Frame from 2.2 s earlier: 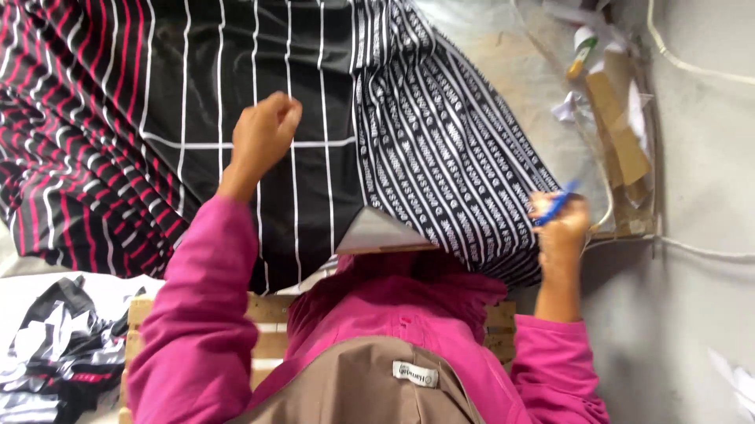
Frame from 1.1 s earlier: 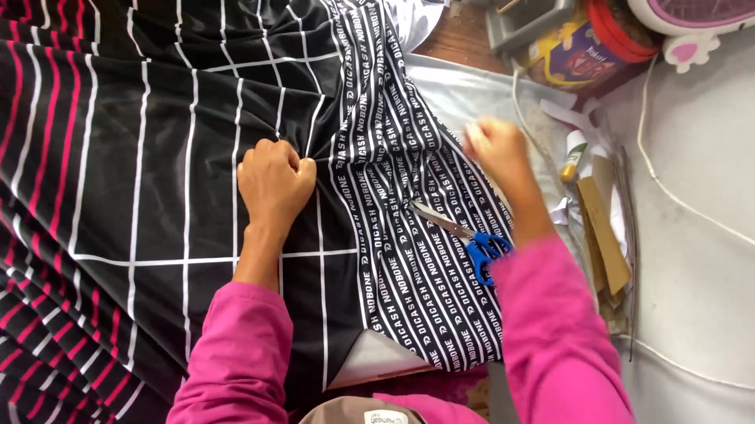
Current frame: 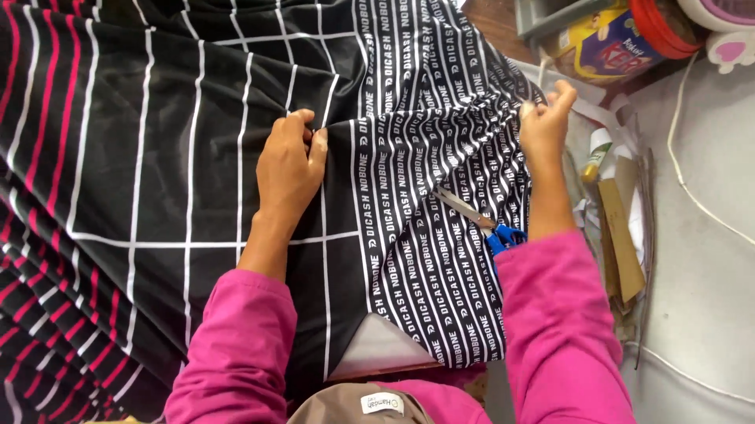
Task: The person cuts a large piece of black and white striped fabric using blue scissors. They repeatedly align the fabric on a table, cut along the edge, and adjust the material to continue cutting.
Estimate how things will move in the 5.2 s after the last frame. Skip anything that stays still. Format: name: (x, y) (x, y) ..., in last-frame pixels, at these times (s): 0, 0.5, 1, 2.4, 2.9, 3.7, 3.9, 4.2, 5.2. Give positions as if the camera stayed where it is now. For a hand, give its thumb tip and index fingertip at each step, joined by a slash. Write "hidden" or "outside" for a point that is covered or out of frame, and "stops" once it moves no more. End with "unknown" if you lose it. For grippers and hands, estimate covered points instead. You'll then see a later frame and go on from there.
blue-handled scissors: (486, 224) (498, 240) (497, 241) (498, 265) (499, 255) (508, 251) (516, 255) (522, 259) (506, 263)
large black and white striped fabric: (277, 194) (288, 207) hidden (299, 318) (301, 291) (344, 288) (357, 292) (355, 295) (308, 302)
left hand: (320, 132)/(311, 120) (317, 105)/(309, 102) unknown
right hand: (529, 106)/(552, 92) (509, 252)/(522, 237) (517, 255)/(517, 241) (506, 260)/(518, 253) (508, 260)/(511, 257) stops

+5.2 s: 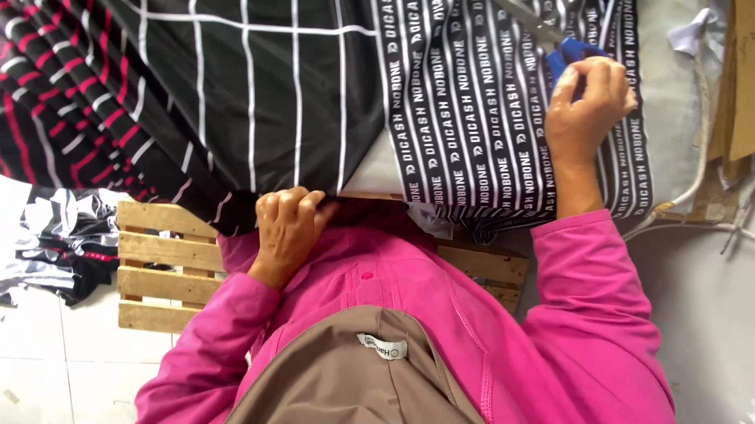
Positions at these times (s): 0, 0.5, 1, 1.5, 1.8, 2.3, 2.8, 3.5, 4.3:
blue-handled scissors: (557, 40) (557, 39) (556, 87) (441, 215) (409, 225) (389, 204) (392, 202) (385, 180) (379, 149)
large black and white striped fabric: (313, 100) (308, 102) (302, 89) (291, 85) (292, 90) (287, 96) (282, 91) (275, 94) (273, 78)
left hand: (335, 205)/(317, 196) (321, 198)/(311, 198) (355, 193)/(350, 197) (217, 26)/(209, 31) (208, 28)/(201, 37) (200, 27)/(197, 39) (200, 26)/(196, 38) (197, 26)/(191, 36) (206, 23)/(198, 23)
right hand: (572, 72)/(573, 73) (574, 73)/(572, 73) (563, 128)/(577, 119) (461, 248)/(438, 248) (418, 257)/(400, 264) (384, 220)/(378, 236) (383, 221)/(383, 237) (380, 199)/(378, 217) (377, 166)/(371, 190)

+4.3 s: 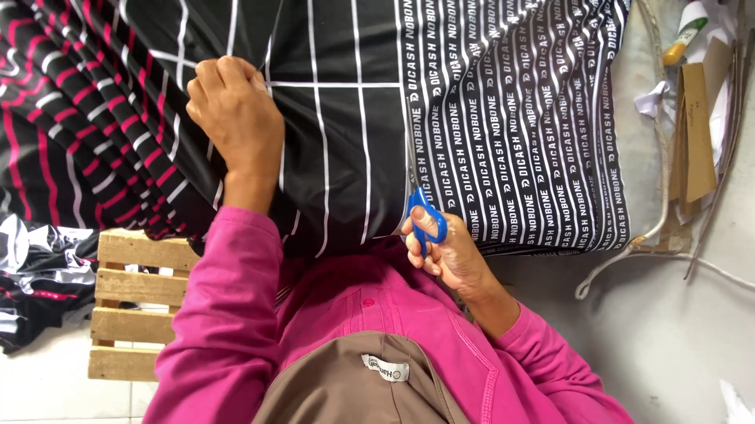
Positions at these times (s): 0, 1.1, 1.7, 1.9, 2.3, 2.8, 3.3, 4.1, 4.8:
blue-handled scissors: (416, 194) (418, 180) (417, 171) (414, 162) (414, 160) (411, 150) (411, 134) (410, 112) (481, 169)
large black and white striped fabric: (319, 127) (307, 118) (300, 116) (299, 113) (297, 112) (296, 110) (295, 110) (293, 110) (291, 105)
left hand: (261, 76)/(257, 76) (377, 95)/(371, 57) (377, 95)/(371, 57) (377, 95)/(370, 57) (377, 95)/(371, 57) (376, 96)/(370, 57) (375, 96)/(370, 58) (375, 96)/(370, 57) (371, 99)/(366, 63)
right hand: (416, 210)/(407, 232) (415, 193)/(404, 217) (413, 184)/(402, 207) (410, 175)/(401, 200) (409, 173)/(401, 197) (405, 162)/(400, 186) (405, 147)/(401, 174) (401, 122)/(395, 150) (471, 166)/(467, 169)

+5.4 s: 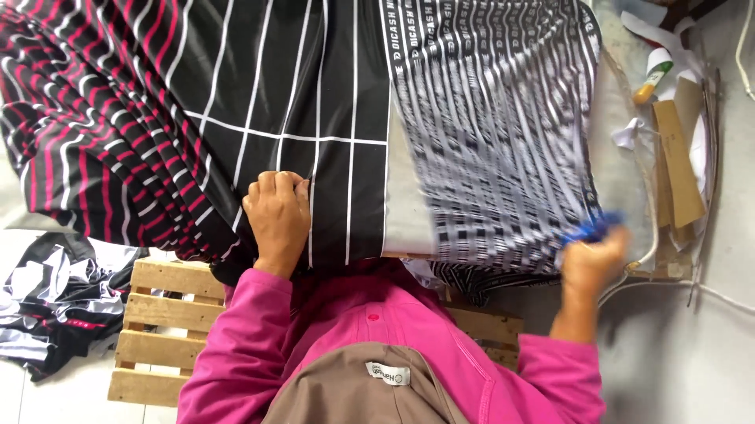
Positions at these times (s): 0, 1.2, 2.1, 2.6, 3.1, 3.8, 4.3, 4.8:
blue-handled scissors: (590, 227) (573, 173) (550, 115) (540, 91) (546, 83) (599, 201) (614, 217) (533, 264)
large black and white striped fabric: (313, 132) (337, 164) (358, 167) (356, 173) (352, 169) (341, 169) (333, 178) (335, 178)
left hand: (305, 182)/(295, 187) (246, 150)/(236, 149) (456, 237)/(447, 243) (470, 248)/(451, 256) (441, 259)/(429, 247) (328, 180)/(314, 170) (320, 192)/(319, 190) (391, 233)/(378, 228)
right hand: (594, 227)/(604, 228) (555, 170)/(572, 170) (561, 105)/(569, 98) (565, 96)/(570, 78) (562, 84)/(572, 76) (575, 213)/(596, 218) (608, 224)/(617, 236) (535, 276)/(509, 273)

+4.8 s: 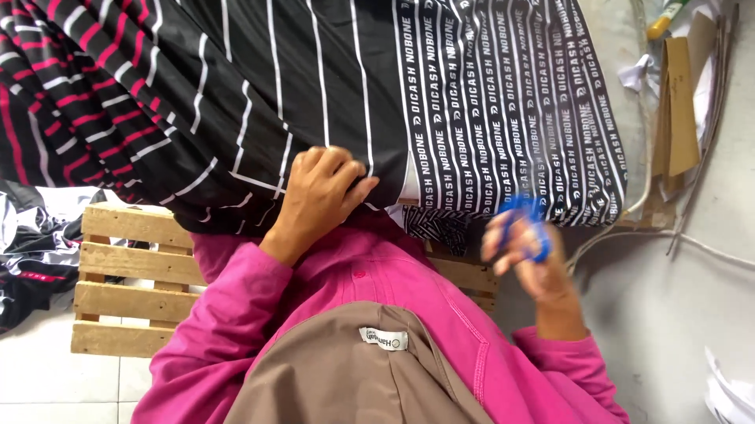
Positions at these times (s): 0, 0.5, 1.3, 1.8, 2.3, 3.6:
blue-handled scissors: (526, 214) (427, 239) (416, 219) (413, 202) (414, 185) (411, 152)
large black and white striped fabric: (313, 108) (305, 115) (294, 113) (289, 115) (288, 114) (283, 113)
left hand: (377, 177)/(362, 170) (387, 134)/(385, 94) (383, 135)/(380, 92) stops
right hand: (527, 226)/(499, 224) (429, 259)/(419, 271) (405, 233)/(408, 250) (406, 212)/(403, 234) (407, 194)/(403, 218) (405, 155)/(402, 183)

